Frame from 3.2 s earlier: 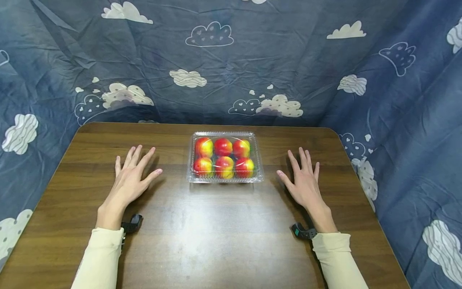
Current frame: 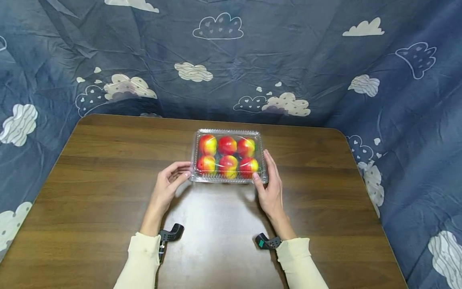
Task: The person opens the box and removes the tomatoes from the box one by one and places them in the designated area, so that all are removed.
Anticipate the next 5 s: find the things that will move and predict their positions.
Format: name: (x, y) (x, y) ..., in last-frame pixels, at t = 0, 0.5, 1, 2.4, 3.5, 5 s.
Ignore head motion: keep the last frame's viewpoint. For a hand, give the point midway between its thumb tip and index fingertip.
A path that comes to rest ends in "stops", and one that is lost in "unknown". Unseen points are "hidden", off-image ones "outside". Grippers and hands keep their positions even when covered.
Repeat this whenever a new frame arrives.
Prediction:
right hand: (265, 163) (264, 162) (263, 162) (241, 169) stops

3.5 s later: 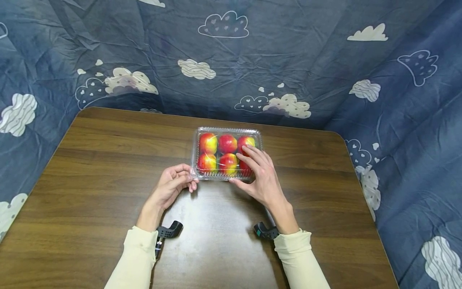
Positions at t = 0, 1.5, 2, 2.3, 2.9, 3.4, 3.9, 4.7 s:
right hand: (240, 168) (241, 166) (241, 166) (244, 162) (256, 138) (265, 128) (268, 127) (266, 131)

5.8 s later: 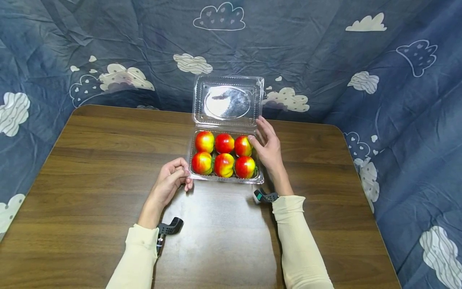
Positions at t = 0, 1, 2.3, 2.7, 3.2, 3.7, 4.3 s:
left hand: (195, 173) (194, 174) (192, 158) (195, 151) stops
right hand: (259, 129) (257, 131) (267, 143) (267, 153) (258, 159) (252, 163) (252, 163)

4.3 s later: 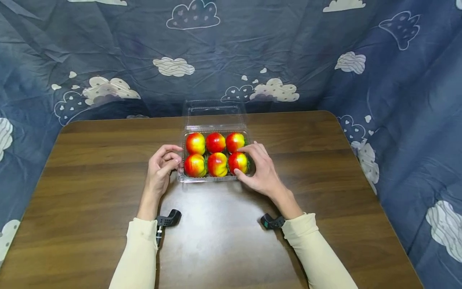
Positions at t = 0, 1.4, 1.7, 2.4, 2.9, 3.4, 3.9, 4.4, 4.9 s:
red and yellow tomato: (239, 163) (246, 155) (250, 150) (266, 142) (273, 140) (272, 143) (270, 146) (267, 147) (265, 146)
right hand: (243, 160) (253, 150) (260, 145) (275, 138) (283, 136) (278, 137) (274, 142) stops

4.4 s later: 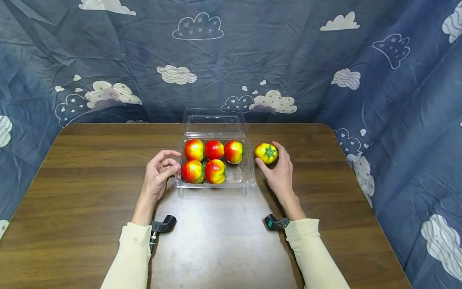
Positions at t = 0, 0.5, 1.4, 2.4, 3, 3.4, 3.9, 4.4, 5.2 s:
red and yellow tomato: (234, 153) (234, 153) (234, 153) (232, 151) (232, 152) (235, 147) (240, 136) (248, 135) (256, 138)
right hand: (271, 151) (270, 150) (263, 143) (239, 146) (237, 151) (240, 144) (247, 133) (254, 132) (261, 134)

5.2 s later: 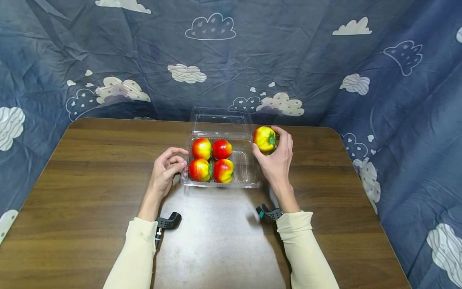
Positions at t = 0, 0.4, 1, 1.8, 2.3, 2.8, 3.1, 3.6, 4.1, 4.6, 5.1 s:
red and yellow tomato: (265, 139) (272, 140) (301, 143) (294, 155) stops
right hand: (269, 136) (277, 137) (304, 141) (302, 147) (301, 139) (276, 140) (260, 145) (241, 158) (235, 164) (231, 167) (230, 169)

